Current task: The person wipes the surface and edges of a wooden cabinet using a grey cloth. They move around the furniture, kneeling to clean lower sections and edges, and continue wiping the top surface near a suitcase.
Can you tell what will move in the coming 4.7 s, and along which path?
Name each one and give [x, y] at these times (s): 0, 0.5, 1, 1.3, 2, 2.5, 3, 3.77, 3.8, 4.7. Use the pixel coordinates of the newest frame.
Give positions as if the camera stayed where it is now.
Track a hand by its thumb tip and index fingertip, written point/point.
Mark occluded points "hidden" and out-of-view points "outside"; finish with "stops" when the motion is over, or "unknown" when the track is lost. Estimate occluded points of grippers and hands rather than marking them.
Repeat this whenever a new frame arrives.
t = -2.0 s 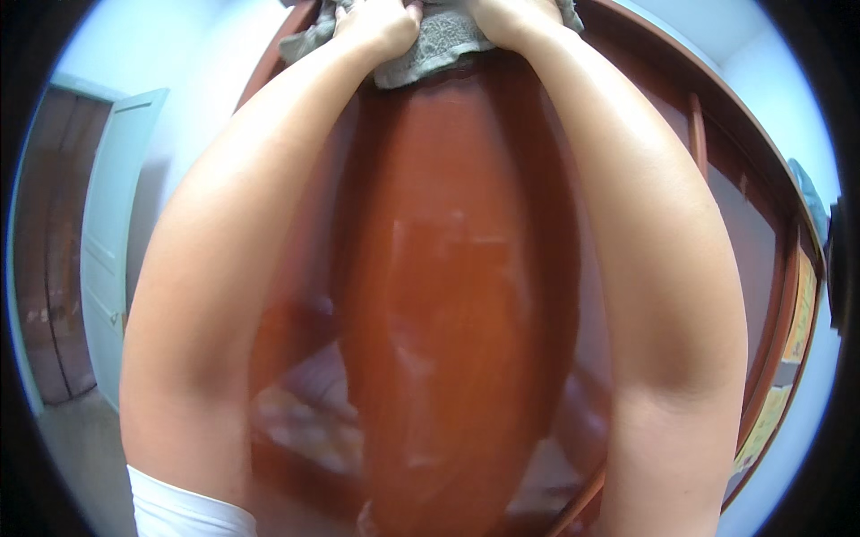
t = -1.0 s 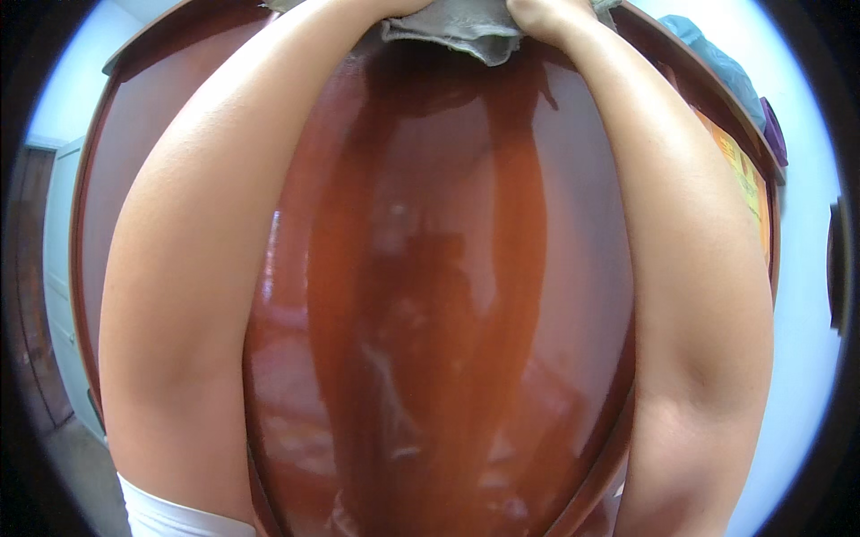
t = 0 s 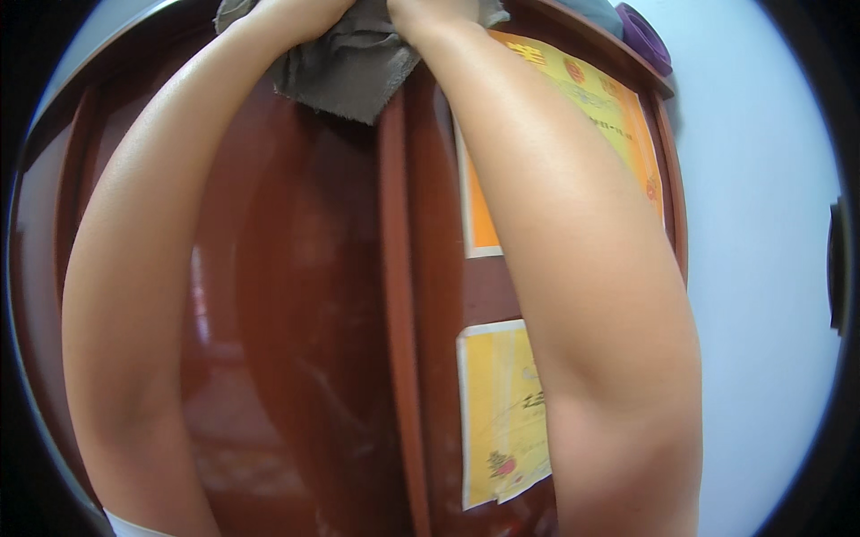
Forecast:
grey cloth: [352, 64] [560, 85] [641, 172] [653, 282] [622, 463] [606, 507] [540, 508] [553, 497] [544, 503] outside
left hand: outside [570, 25]/[559, 9] [651, 130]/[639, 97] [671, 214]/[675, 170] [620, 482]/[648, 460] [630, 511]/[639, 498] outside/[570, 506] [523, 533]/[568, 496] outside/[558, 500] outside
right hand: outside [613, 46]/[608, 34] [657, 152]/[659, 125] [678, 251]/[693, 226] [629, 492]/[647, 479] [605, 522]/[624, 517] outside/[528, 526] [564, 505]/[591, 483] [553, 510]/[583, 489] outside

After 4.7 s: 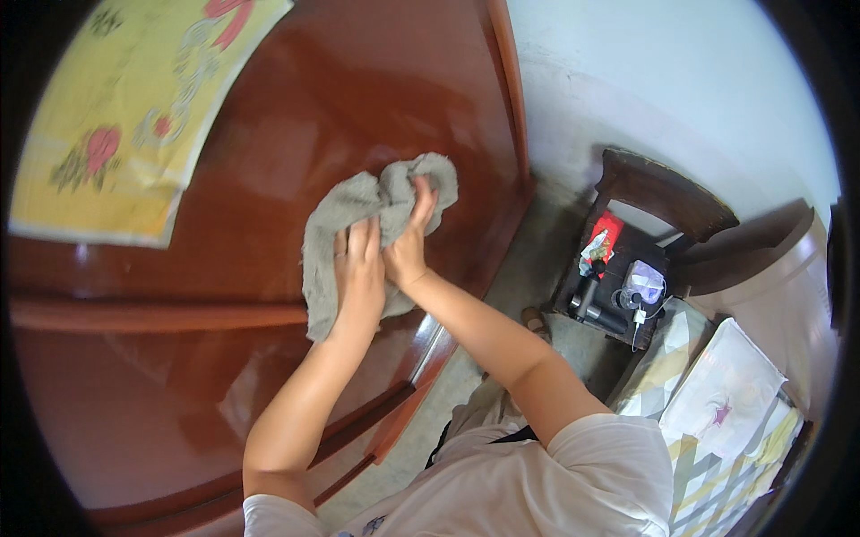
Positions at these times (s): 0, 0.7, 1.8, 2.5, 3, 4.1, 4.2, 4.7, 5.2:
grey cloth: [376, 208] [434, 157] [492, 161] [502, 151] [505, 170] [506, 222] [499, 238] [480, 274] [485, 267]
left hand: [374, 255]/[371, 209] [459, 138]/[466, 112] [501, 144]/[519, 131] [499, 159]/[516, 141] [498, 170]/[516, 158] [496, 233]/[508, 230] [488, 247]/[500, 245] [465, 283]/[476, 282] [468, 281]/[477, 277]
right hand: [373, 216]/[385, 183] [446, 170]/[459, 161] [476, 196]/[487, 184] [487, 181]/[502, 178] [498, 183]/[500, 185] [499, 243]/[506, 236] [491, 258]/[499, 251] [474, 298]/[477, 289] [482, 282]/[482, 277]

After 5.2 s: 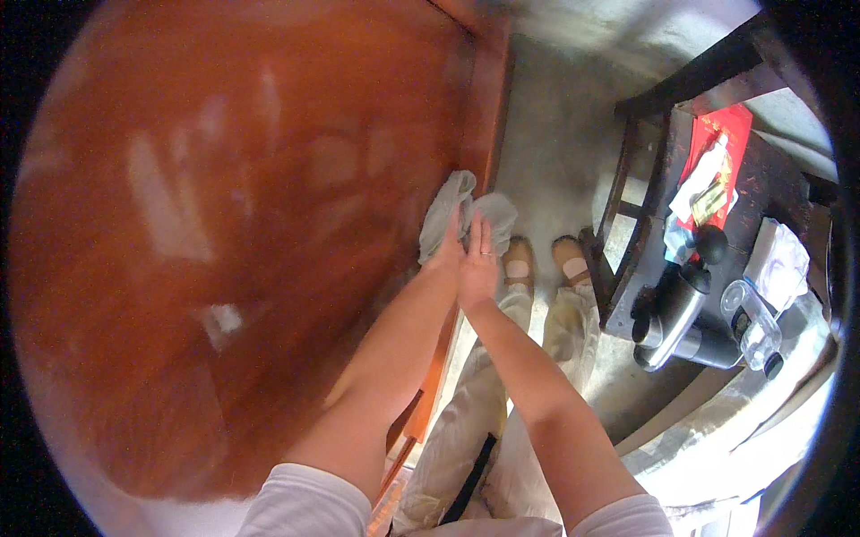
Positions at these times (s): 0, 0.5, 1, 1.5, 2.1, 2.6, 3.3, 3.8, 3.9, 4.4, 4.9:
grey cloth: [461, 212] [377, 281] [198, 530] outside [349, 400] [416, 307] [412, 344] [325, 454] [318, 420] [399, 338] [414, 329]
left hand: [435, 251]/[453, 229] [386, 335]/[404, 280] outside outside [382, 431]/[326, 427] [450, 349]/[412, 326] [430, 353]/[399, 351] [294, 494]/[279, 516] [334, 427]/[310, 447] [414, 357]/[401, 350] unknown
right hand: [459, 249]/[458, 237] [386, 327]/[391, 289] outside outside [362, 392]/[362, 376] [423, 313]/[422, 291] [426, 351]/[409, 332] [279, 474]/[258, 496] [328, 395]/[297, 399] [416, 326]/[391, 333] unknown

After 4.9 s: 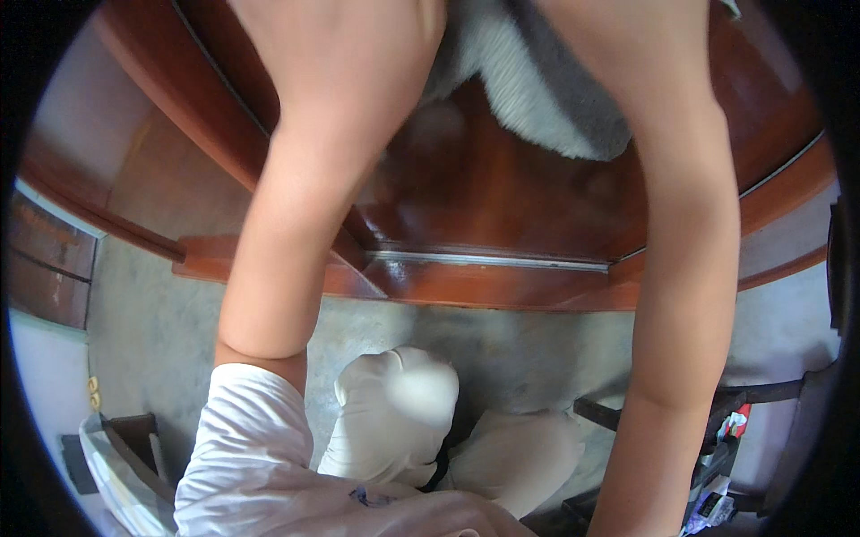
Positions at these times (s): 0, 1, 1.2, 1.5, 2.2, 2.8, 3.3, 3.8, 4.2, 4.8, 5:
grey cloth: [537, 254] [540, 289] [596, 289] [653, 290] [640, 291] [534, 291] [456, 288] [374, 266] [320, 253] [373, 260] [350, 213]

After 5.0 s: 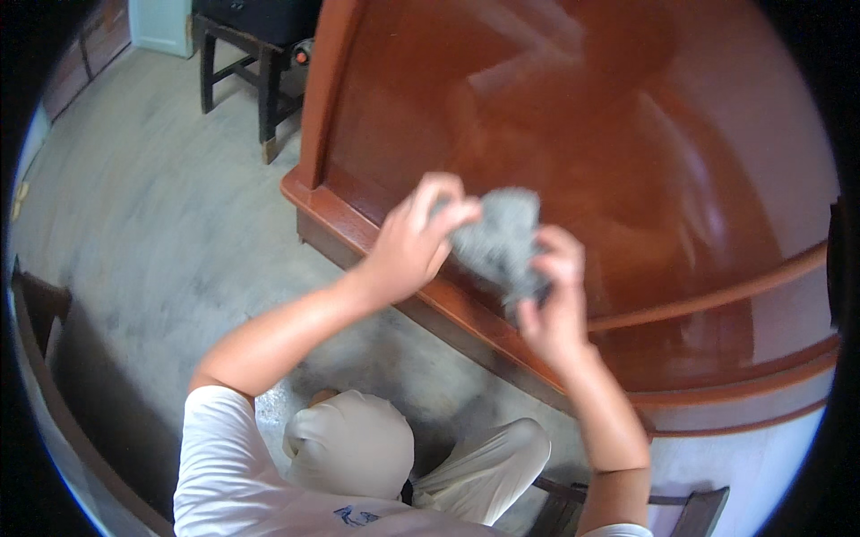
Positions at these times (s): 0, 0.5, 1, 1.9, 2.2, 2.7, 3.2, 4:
grey cloth: [500, 242] [653, 121] [435, 257] outside [344, 125] [380, 235] [380, 241] [407, 287]
left hand: [442, 230]/[478, 210] [590, 134]/[633, 113] [405, 269]/[414, 250] [381, 17]/outside [338, 154]/[314, 131] [375, 266]/[366, 238] [388, 260]/[381, 240] [382, 271]/[398, 267]
right hand: [531, 292]/[522, 255] [668, 196]/[668, 140] [458, 297]/[442, 274] [408, 26]/outside [357, 169]/[335, 134] [410, 284]/[384, 255] [410, 285]/[387, 264] [430, 326]/[411, 304]

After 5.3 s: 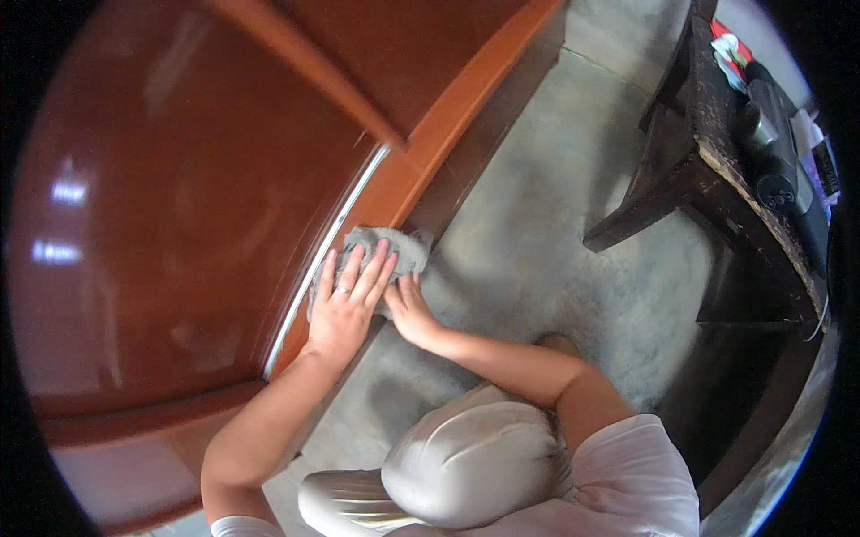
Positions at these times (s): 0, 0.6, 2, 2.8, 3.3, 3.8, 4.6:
grey cloth: [383, 258] [488, 80] [395, 289] [417, 259] [351, 374] [321, 413] [286, 452]
left hand: [368, 296]/[390, 256] [514, 91]/[528, 59] [365, 313]/[384, 291] [383, 294]/[407, 262] [315, 391]/[333, 376] [333, 432]/[324, 420] [289, 467]/[295, 460]
right hand: [384, 289]/[390, 268] [500, 82]/[526, 77] [415, 277]/[422, 259] [443, 240]/[454, 217] [373, 364]/[364, 342] [361, 406]/[333, 405] [303, 452]/[293, 455]

